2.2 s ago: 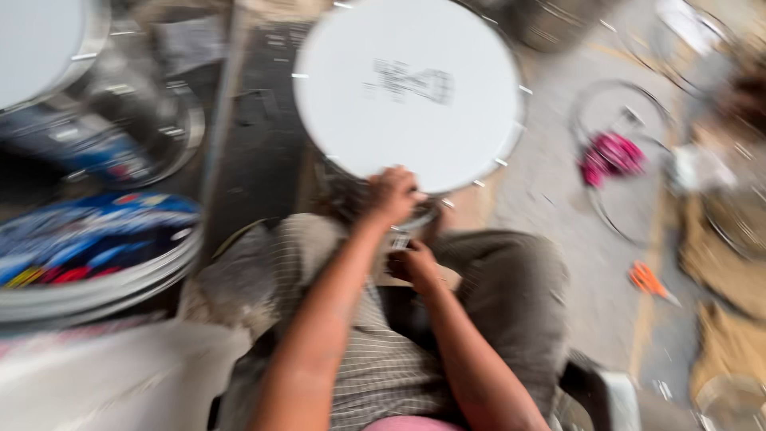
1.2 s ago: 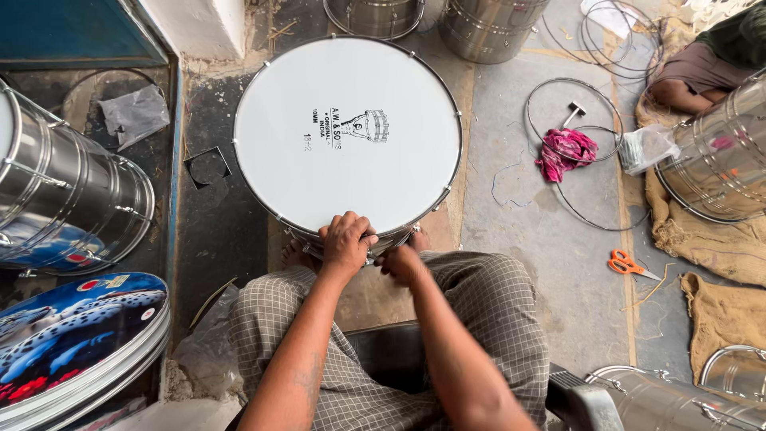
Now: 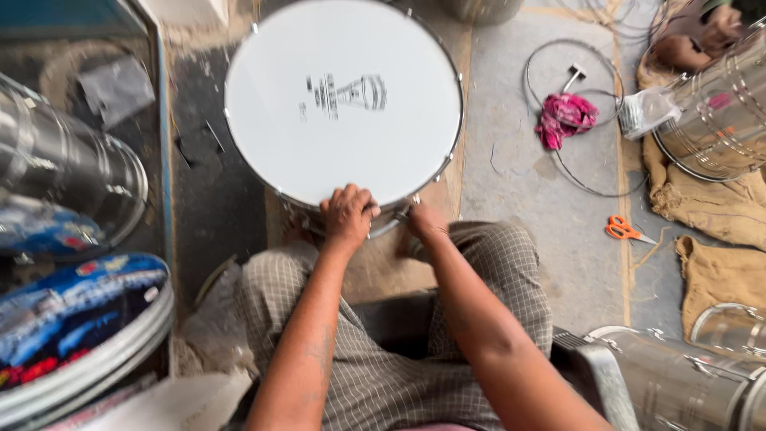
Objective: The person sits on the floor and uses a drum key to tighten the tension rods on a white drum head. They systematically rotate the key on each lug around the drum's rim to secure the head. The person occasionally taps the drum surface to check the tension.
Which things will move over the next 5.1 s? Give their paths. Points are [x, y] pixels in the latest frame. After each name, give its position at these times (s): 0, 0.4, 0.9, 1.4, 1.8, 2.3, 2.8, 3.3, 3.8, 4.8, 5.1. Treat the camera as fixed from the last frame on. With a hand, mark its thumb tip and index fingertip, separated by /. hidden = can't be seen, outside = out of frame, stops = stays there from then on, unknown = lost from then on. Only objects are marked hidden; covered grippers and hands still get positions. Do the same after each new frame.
small metal drum key wrench: hidden hidden hidden hidden [379, 229] [379, 231] [378, 233] [362, 257] [380, 242] [422, 207] [429, 190]
left hand: [378, 209]/[372, 205] [377, 205]/[370, 200] [375, 205]/[369, 200] [376, 205]/[370, 201] [376, 204]/[370, 201] [375, 204]/[370, 200] [375, 205]/[369, 199] [367, 200]/[343, 172] [375, 211]/[359, 197] [265, 162]/[240, 169] [280, 174]/[265, 180]
right hand: [403, 225]/[400, 222] [352, 247]/[351, 247] [394, 229]/[388, 221] [342, 240]/[341, 238] [380, 232]/[379, 235] [347, 238]/[344, 237] [379, 239]/[382, 243] [360, 247]/[356, 248] [353, 248]/[349, 249] [414, 208]/[413, 212] [416, 184]/[419, 189]

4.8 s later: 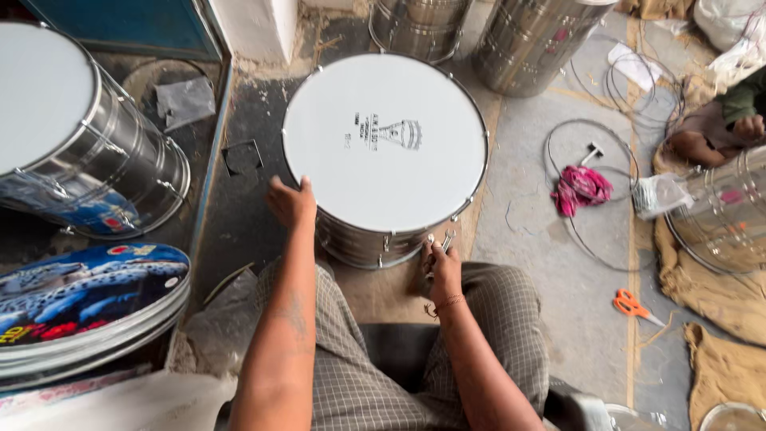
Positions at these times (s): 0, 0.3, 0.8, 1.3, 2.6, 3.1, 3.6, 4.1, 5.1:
steel drum with white printed head: [385, 151] [391, 154] [391, 161] [387, 162] [388, 156] [390, 158] [397, 157] stops
small metal drum key wrench: [440, 245] [448, 231] [447, 252] [420, 252] [410, 264] [386, 283] stops
left hand: [309, 183]/[286, 185] [318, 196]/[303, 200] [374, 236]/[363, 241] [389, 243]/[376, 236] [401, 249]/[393, 240] [402, 250]/[391, 239] [400, 253]/[392, 243] stops
right hand: [434, 245]/[431, 249] [438, 225]/[440, 229] [461, 234]/[458, 232] [412, 255]/[408, 258] [401, 274]/[402, 281] [389, 265]/[385, 266] [391, 260]/[386, 262] stops

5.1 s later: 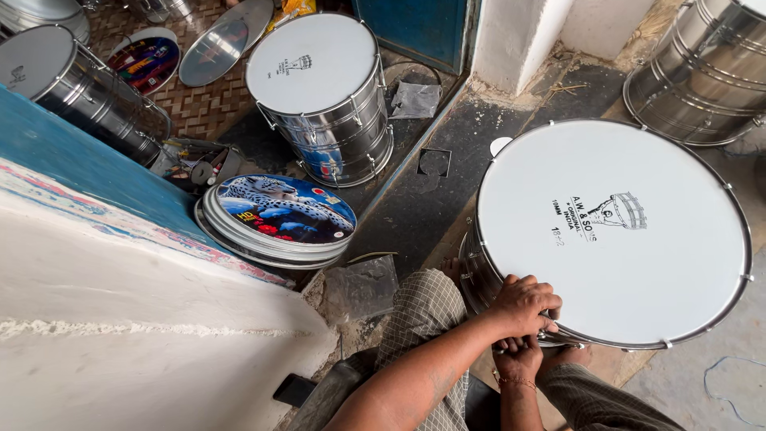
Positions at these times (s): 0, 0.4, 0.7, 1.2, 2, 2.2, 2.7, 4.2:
steel drum with white printed head: [612, 236] [612, 236] [615, 234] [614, 235] [612, 234] [611, 235] [606, 241] [596, 216]
small metal drum key wrench: [510, 345] [510, 344] [509, 343] [508, 344] [508, 342] [510, 343] [512, 346] [537, 338]
right hand: [533, 329]/[528, 331] [534, 328]/[530, 329] [532, 326]/[528, 327] [529, 328]/[527, 326] [531, 328]/[526, 327] [529, 326]/[527, 327] [533, 326]/[530, 328] [546, 347]/[545, 345]

